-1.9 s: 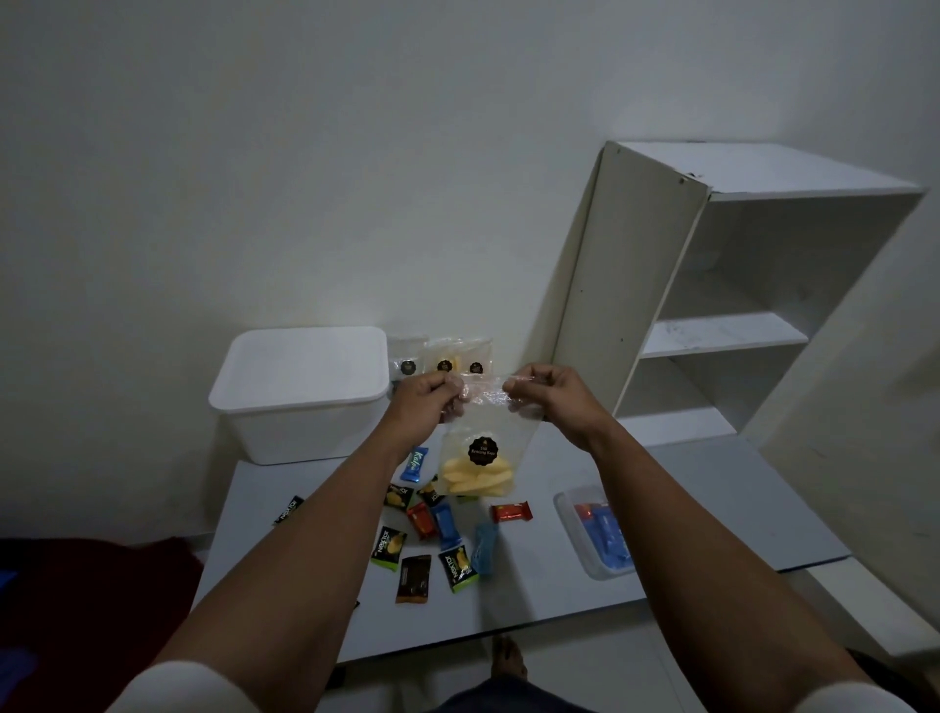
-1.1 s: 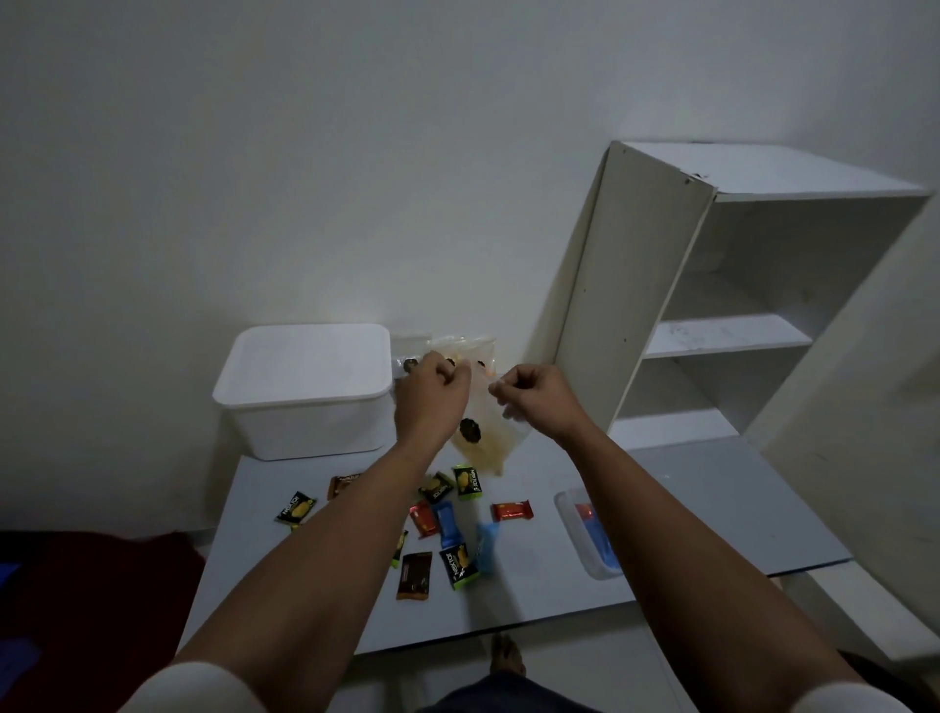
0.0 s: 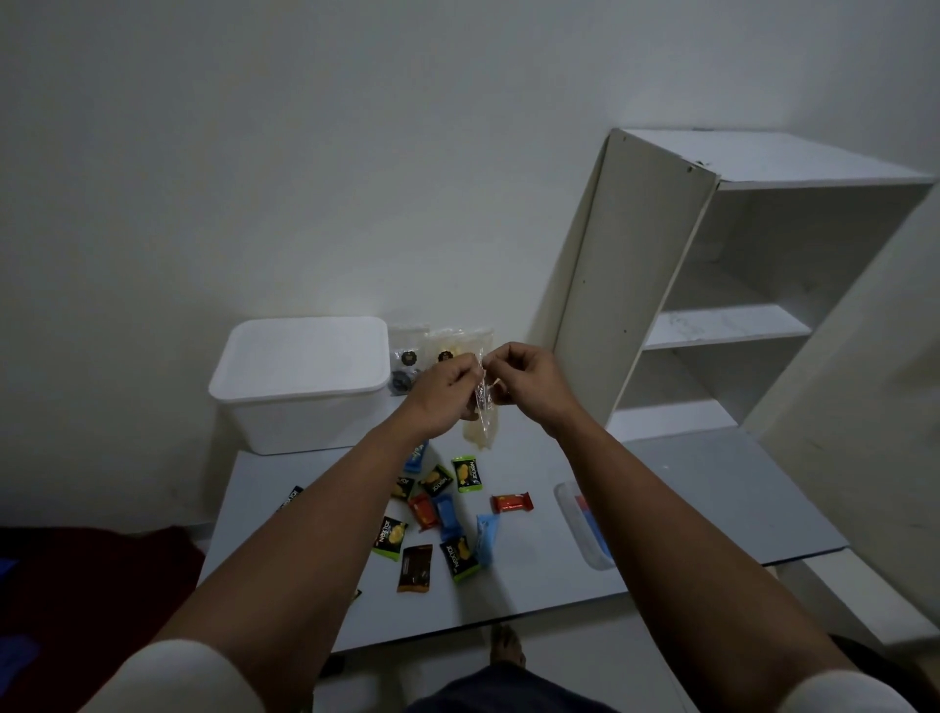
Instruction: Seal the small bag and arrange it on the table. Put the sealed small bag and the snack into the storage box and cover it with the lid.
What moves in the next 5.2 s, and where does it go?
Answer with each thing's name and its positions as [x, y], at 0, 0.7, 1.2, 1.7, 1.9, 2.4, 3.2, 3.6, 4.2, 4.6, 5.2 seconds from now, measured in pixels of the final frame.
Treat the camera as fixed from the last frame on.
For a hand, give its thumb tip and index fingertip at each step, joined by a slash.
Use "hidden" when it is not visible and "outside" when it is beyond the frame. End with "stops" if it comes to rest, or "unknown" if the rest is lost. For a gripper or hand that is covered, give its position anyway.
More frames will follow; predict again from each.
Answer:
clear bag of pale yellow snacks: [482, 409] [482, 402] [500, 406] [506, 406] [515, 393] [507, 387] [511, 360] stops
white storage box lid: [303, 357] [303, 357] [303, 357] [303, 357] [303, 357] [303, 357] [303, 357] [303, 357] [302, 349] [295, 322] [495, 368]
left hand: [476, 367]/[479, 387] [475, 378]/[475, 396] [500, 382]/[499, 397] [505, 360]/[510, 357] [507, 351]/[515, 346] [498, 361]/[498, 374] [463, 337]/[464, 344] [294, 338]/[276, 324] [210, 372]/[216, 367] [201, 342]/[208, 339] [425, 368]/[424, 366]
right hand: [488, 362]/[488, 375] [489, 380]/[490, 385] [509, 387]/[510, 393] [545, 335]/[537, 339] [532, 355]/[534, 349] [523, 355]/[522, 355] [505, 349]/[505, 341] [395, 344]/[400, 352] [378, 356]/[381, 342] [381, 338]/[374, 331] [576, 377]/[573, 384]

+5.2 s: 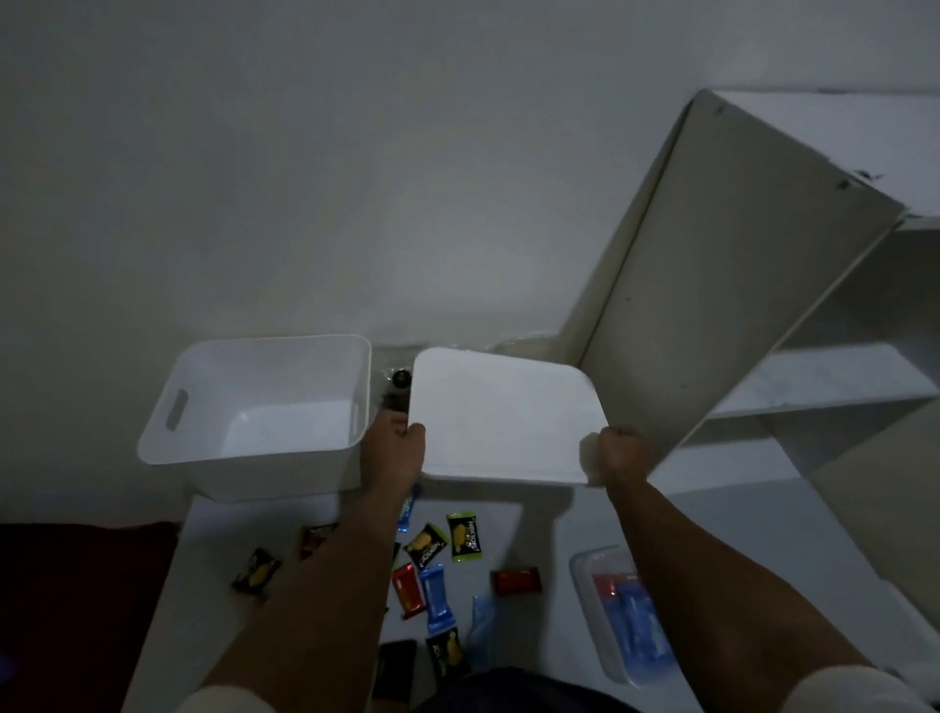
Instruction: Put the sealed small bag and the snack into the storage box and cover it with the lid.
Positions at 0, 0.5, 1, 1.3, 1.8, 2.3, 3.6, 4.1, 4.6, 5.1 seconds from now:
clear bag of dark snacks: [398, 382] [398, 382] [398, 382] [398, 382] [401, 389] [409, 376] [245, 384] [246, 391] stops
clear bag of yellow stick snacks: [448, 378] [448, 378] [448, 378] [448, 378] [448, 374] [444, 375] [293, 386] [295, 393] stops
white storage box lid: [505, 419] [510, 466] [513, 445] stops
left hand: [413, 428]/[411, 425] [444, 496]/[431, 473] [452, 461]/[438, 452] [429, 412]/[393, 401] [408, 385]/[381, 392] [401, 379]/[397, 385] [212, 383]/[220, 387] [221, 384]/[200, 383] [330, 333]/[335, 325] [469, 364]/[448, 353]
right hand: [610, 440]/[604, 444] [601, 478]/[596, 478] [576, 454]/[591, 443] [493, 403]/[493, 393] [443, 371]/[463, 377] [452, 377]/[459, 382] [306, 386]/[312, 381] [299, 393]/[318, 393] [399, 339]/[395, 336] [533, 372]/[567, 371]

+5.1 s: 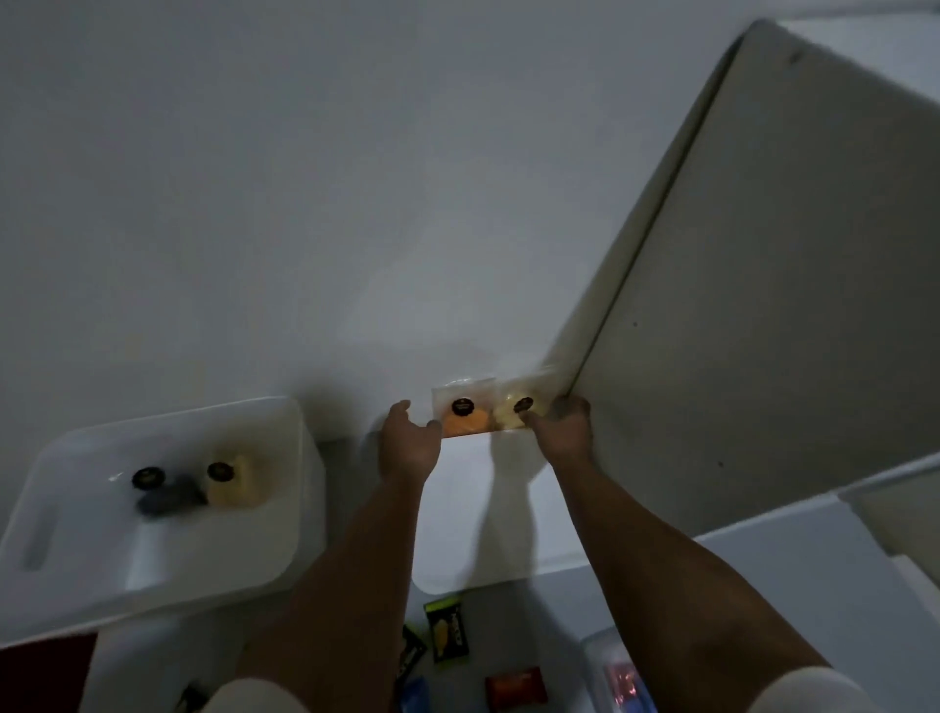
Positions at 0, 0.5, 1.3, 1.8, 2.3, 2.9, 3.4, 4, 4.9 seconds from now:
clear bag of pale yellow snacks: [521, 404] [517, 405] [235, 448] [265, 487] [232, 475] stops
clear bag of orange snacks: [464, 409] [458, 406] [147, 487] [186, 508] [189, 517] stops
clear container of blue and red packets: [623, 679] [623, 679] [623, 679] [623, 679] [623, 679] [623, 679] [629, 688] [639, 704] [415, 551]
clear container of light blue packets: hidden hidden hidden hidden [727, 640] [727, 640] [713, 665] [647, 696] [410, 549]
left hand: [434, 421]/[407, 403] [439, 403]/[443, 406] [75, 482]/[99, 482] [162, 504]/[170, 501] [96, 487]/[92, 475] outside/[588, 710] outside outside [383, 603]/[378, 623]
right hand: [518, 416]/[560, 406] [537, 398]/[538, 401] [249, 436]/[227, 428] [264, 467]/[277, 459] [260, 486]/[241, 466] [724, 693]/[702, 667] [803, 712]/[795, 702] outside [459, 574]/[456, 514]

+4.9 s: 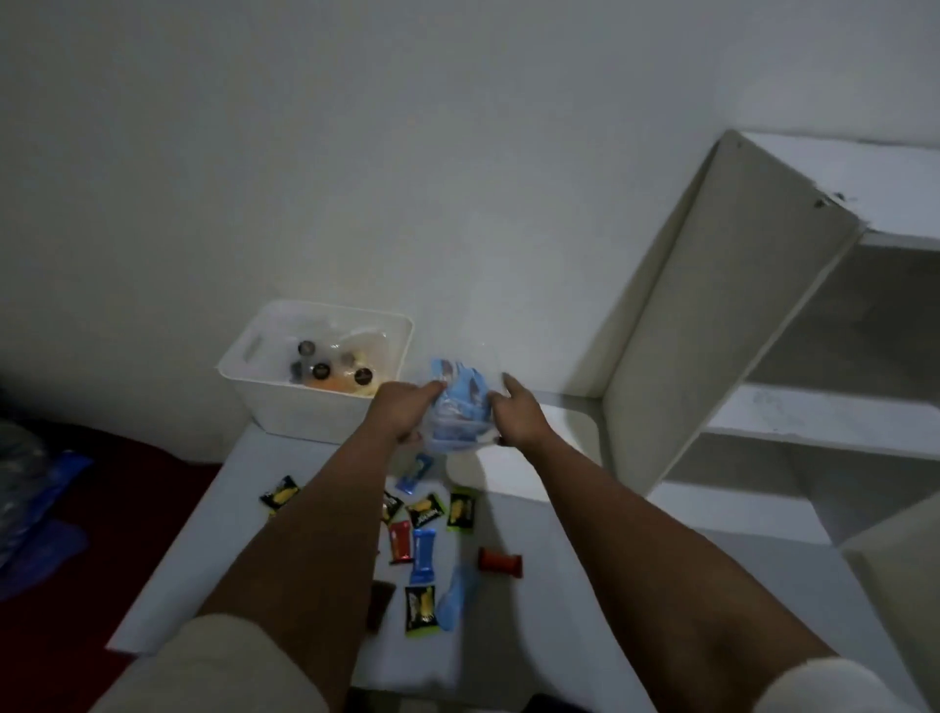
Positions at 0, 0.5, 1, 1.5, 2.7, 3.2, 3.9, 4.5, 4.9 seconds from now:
clear container of blue and red packets: [460, 420] [344, 358] [347, 361] [359, 359] hidden hidden hidden hidden hidden
clear container of light blue packets: [461, 398] [367, 362] [371, 372] [378, 369] [361, 375] stops
large bunch of assorted snack packets: [404, 576] [404, 576] [404, 576] [404, 576] [362, 567] [361, 558] [370, 568] [376, 559] [405, 532]
left hand: [446, 383]/[436, 407] [345, 333]/[337, 351] [348, 368]/[343, 378] [338, 389]/[336, 393] [296, 638]/[294, 535] [327, 595]/[340, 506] [350, 586]/[357, 553] [357, 571]/[359, 545] [358, 552]/[362, 529]
right hand: [490, 397]/[497, 378] [369, 329]/[380, 342] [350, 367]/[379, 352] [337, 390]/[359, 374] [389, 629]/[454, 538] [353, 603]/[379, 530] [362, 583]/[380, 545] [373, 571]/[385, 550] [397, 537]/[411, 520]

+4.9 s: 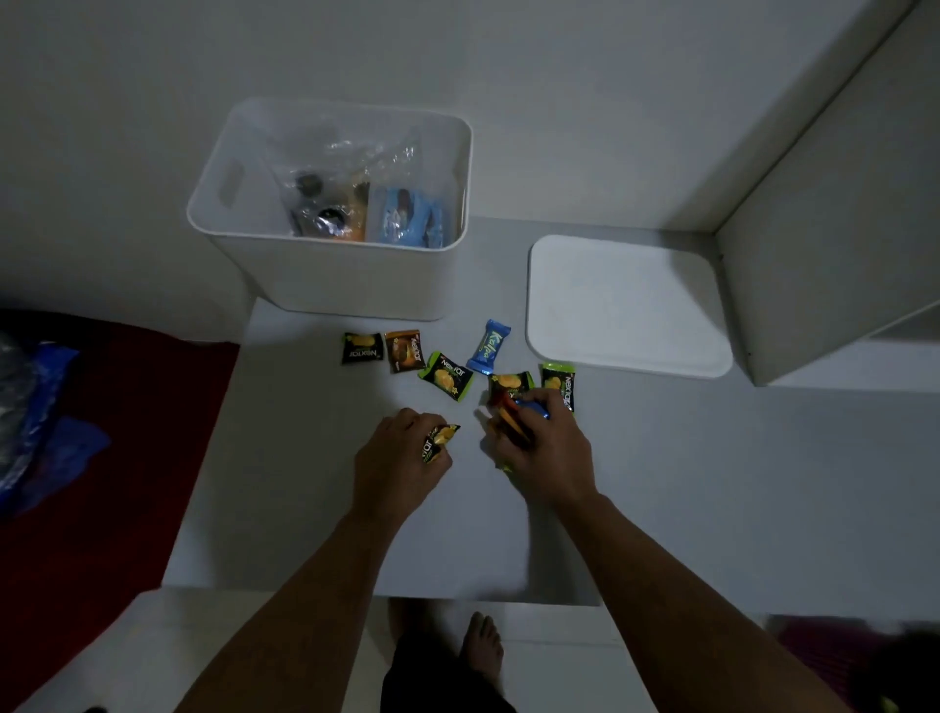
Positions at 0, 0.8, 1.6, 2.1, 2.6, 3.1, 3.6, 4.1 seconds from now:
large bunch of assorted snack packets: [492, 423] [302, 113] [312, 236] stops
small bunch of assorted snack packets: [448, 368] [448, 368] [448, 368] [459, 370] [450, 379] [447, 385] [448, 411] [348, 145]
left hand: [443, 454]/[441, 426] [291, 136]/[281, 142] [280, 112]/[292, 131] [425, 397]/[380, 324] [435, 390]/[428, 350] [410, 392]/[417, 369] [425, 417]/[425, 403] [323, 150]/[315, 148]
right hand: [493, 435]/[503, 412] [314, 128]/[323, 130] [398, 107]/[395, 102] [530, 385]/[555, 357] [454, 405]/[478, 336] [468, 389]/[482, 386] [473, 418]/[490, 413] [392, 118]/[402, 109]

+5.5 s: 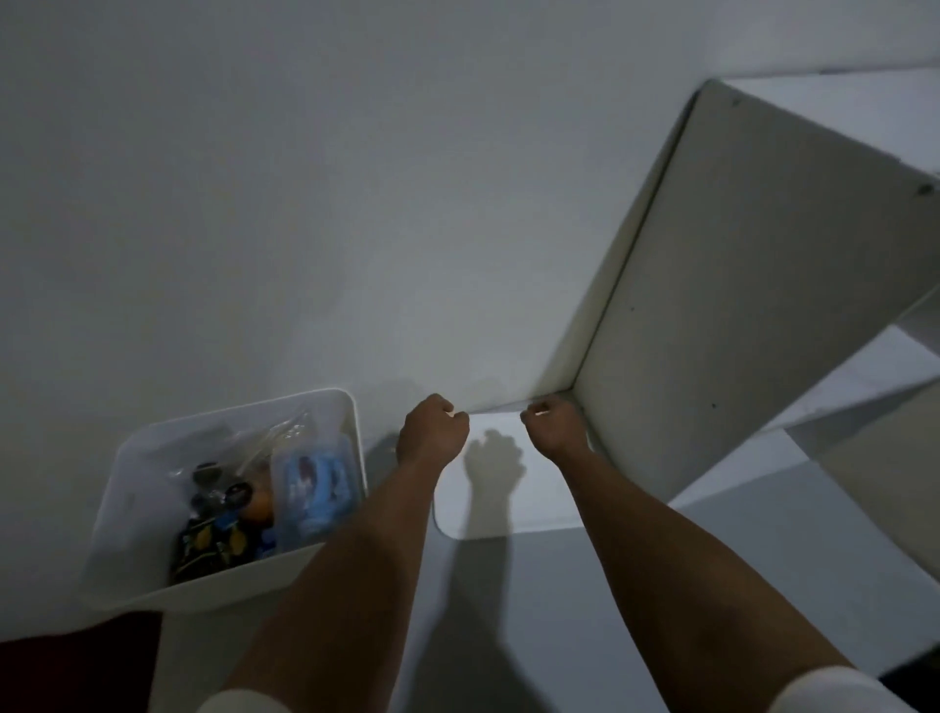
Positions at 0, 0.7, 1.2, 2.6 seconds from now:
white storage box lid: [507, 473] [519, 488] [516, 440] [237, 483]
left hand: [460, 415]/[452, 409] [463, 491]/[432, 496] [438, 431]/[423, 421] [100, 517]/[105, 496]
right hand: [524, 420]/[522, 422] [575, 467]/[589, 471] [594, 432]/[595, 446] [353, 453]/[358, 441]

